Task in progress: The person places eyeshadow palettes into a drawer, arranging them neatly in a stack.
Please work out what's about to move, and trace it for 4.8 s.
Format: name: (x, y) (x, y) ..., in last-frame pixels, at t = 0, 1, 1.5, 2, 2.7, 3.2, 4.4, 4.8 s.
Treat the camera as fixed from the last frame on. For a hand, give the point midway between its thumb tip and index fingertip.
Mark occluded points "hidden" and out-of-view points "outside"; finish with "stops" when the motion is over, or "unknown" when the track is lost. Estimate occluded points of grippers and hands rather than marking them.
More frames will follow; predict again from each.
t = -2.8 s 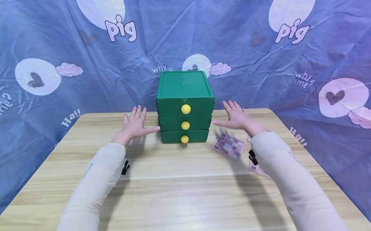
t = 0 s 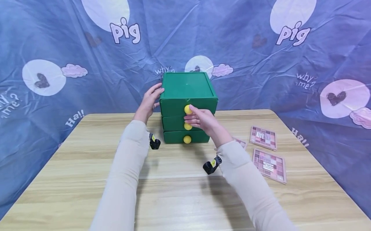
green drawer with yellow knob: (188, 107) (189, 111) (190, 117) (192, 122) (192, 130) (192, 134) stops
right hand: (191, 110) (192, 116) (194, 124) (195, 132) (196, 144) (195, 150) (204, 160) (219, 156)

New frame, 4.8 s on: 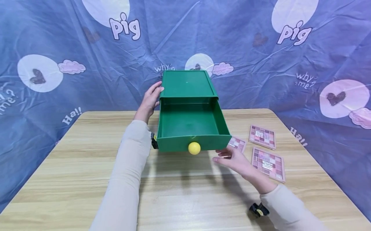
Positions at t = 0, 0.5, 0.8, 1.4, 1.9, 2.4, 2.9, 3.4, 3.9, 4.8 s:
pink eyeshadow palette: (235, 144) (235, 144) (235, 144) (235, 144) (232, 147) (233, 147) (240, 140) (246, 127) (253, 113) (228, 99)
right hand: (219, 155) (240, 146) (244, 145) (243, 151) (242, 154) (244, 151) (252, 144) (261, 131) (270, 117) (244, 101)

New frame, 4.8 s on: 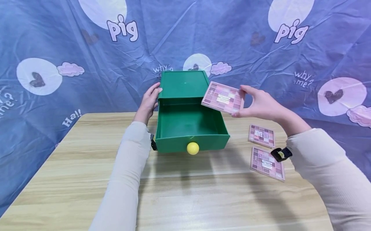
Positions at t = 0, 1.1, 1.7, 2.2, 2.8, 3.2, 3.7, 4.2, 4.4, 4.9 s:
pink eyeshadow palette: (223, 98) (183, 121) (178, 127) stops
right hand: (241, 100) (198, 117) (192, 123) (192, 125) (198, 119) (211, 112) (244, 117) (269, 138) (274, 145) (280, 159)

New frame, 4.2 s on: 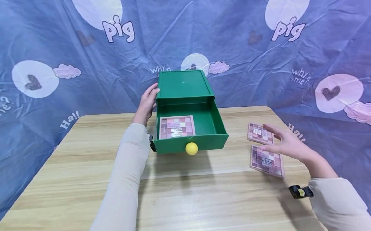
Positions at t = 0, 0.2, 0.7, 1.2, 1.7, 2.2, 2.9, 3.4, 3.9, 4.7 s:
pink eyeshadow palette: (267, 162) (267, 162) (267, 162) (266, 161) (266, 161) (264, 159) (261, 140) (258, 120) (241, 101) (203, 104)
right hand: (268, 136) (274, 144) (279, 157) (278, 163) (278, 164) (277, 159) (276, 139) (273, 119) (258, 99) (217, 101)

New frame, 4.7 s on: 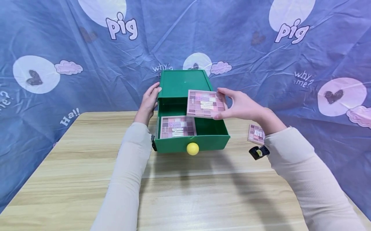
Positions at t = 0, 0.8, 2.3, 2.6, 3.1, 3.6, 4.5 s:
pink eyeshadow palette: (206, 105) (187, 121) (178, 127) stops
right hand: (220, 102) (199, 116) (190, 122) (190, 119) (216, 106) (242, 102) (266, 115)

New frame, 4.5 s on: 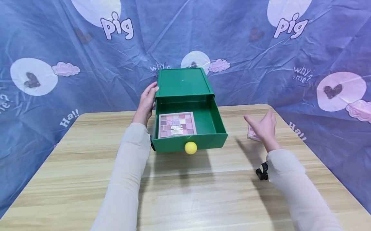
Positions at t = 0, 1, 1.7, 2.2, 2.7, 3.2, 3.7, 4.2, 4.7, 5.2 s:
pink eyeshadow palette: (253, 133) (253, 133) (253, 133) (265, 132) (265, 133) (267, 134) (263, 131) (260, 123) (259, 117) (254, 109)
right hand: (265, 112) (269, 126) (264, 134) (265, 137) (266, 139) (268, 138) (265, 133) (264, 128) (264, 117) (261, 109)

